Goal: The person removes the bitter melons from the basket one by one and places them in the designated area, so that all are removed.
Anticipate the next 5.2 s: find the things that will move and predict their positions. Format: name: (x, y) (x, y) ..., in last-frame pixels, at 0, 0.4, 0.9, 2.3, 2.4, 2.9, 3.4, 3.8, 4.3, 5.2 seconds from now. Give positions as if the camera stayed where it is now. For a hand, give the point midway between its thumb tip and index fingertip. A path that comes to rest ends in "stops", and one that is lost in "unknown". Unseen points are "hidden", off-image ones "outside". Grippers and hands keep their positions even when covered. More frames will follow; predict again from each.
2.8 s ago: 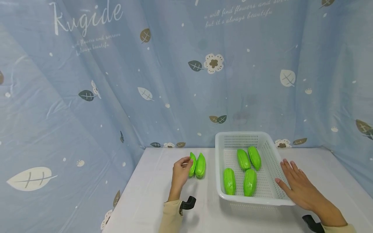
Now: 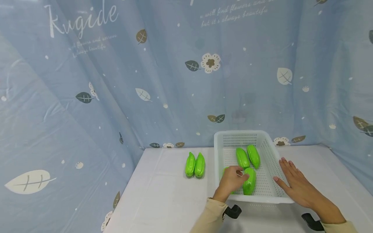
green bitter melon: (249, 182) (249, 182) (250, 181) (251, 178) (250, 178) (249, 177) (245, 171) (240, 164) (227, 158) (207, 151)
left hand: (247, 174) (249, 177) (250, 182) (249, 178) (248, 178) (246, 177) (241, 171) (235, 166) (220, 160) (201, 154)

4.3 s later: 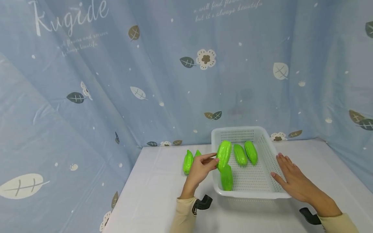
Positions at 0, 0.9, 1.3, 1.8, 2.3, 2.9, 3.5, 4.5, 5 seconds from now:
green bitter melon: (224, 155) (204, 150) (198, 148) (189, 147) (181, 150) (178, 152) (177, 155) (178, 160) (179, 161)
left hand: (217, 158) (198, 152) (192, 151) (182, 150) (175, 152) (171, 155) (170, 158) (172, 162) (173, 164)

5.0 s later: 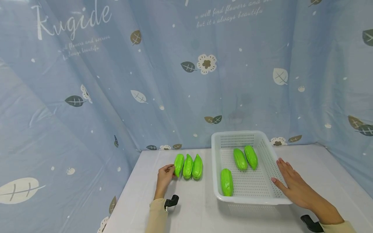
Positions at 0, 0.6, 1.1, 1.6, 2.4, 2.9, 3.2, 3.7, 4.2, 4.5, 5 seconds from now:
left hand: (172, 167) (173, 169) (173, 169) (173, 170) (167, 169) (172, 164) (180, 163) (192, 164) (212, 167) (219, 169) (226, 171)

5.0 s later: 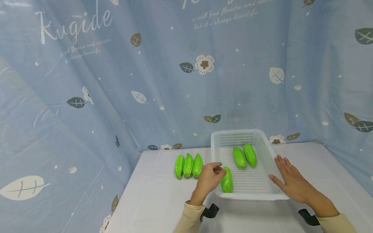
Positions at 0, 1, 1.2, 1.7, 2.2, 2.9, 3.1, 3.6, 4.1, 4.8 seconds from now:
green bitter melon: (227, 180) (230, 180) (230, 179) (230, 177) (234, 177) (238, 179) (238, 179) (240, 178) (242, 176) (243, 172)
left hand: (225, 168) (233, 179) (234, 181) (234, 179) (235, 182) (236, 185) (237, 184) (240, 181) (240, 174) (239, 169)

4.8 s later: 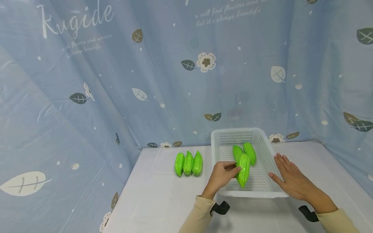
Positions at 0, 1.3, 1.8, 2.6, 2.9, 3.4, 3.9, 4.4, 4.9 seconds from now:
green bitter melon: (243, 170) (216, 162) (205, 159) (186, 158) (181, 158) (175, 157) (171, 157) (170, 158) (169, 160)
left hand: (240, 167) (211, 160) (199, 158) (179, 155) (174, 155) (168, 154) (164, 156) (163, 158) (162, 159)

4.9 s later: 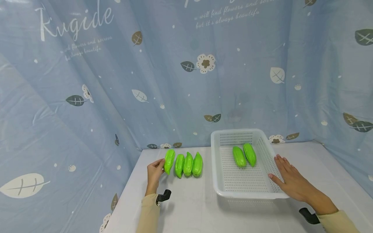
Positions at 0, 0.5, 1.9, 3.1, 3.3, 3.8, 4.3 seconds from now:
left hand: (162, 161) (162, 163) (164, 164) (163, 164) (160, 162) (161, 155) (173, 147)

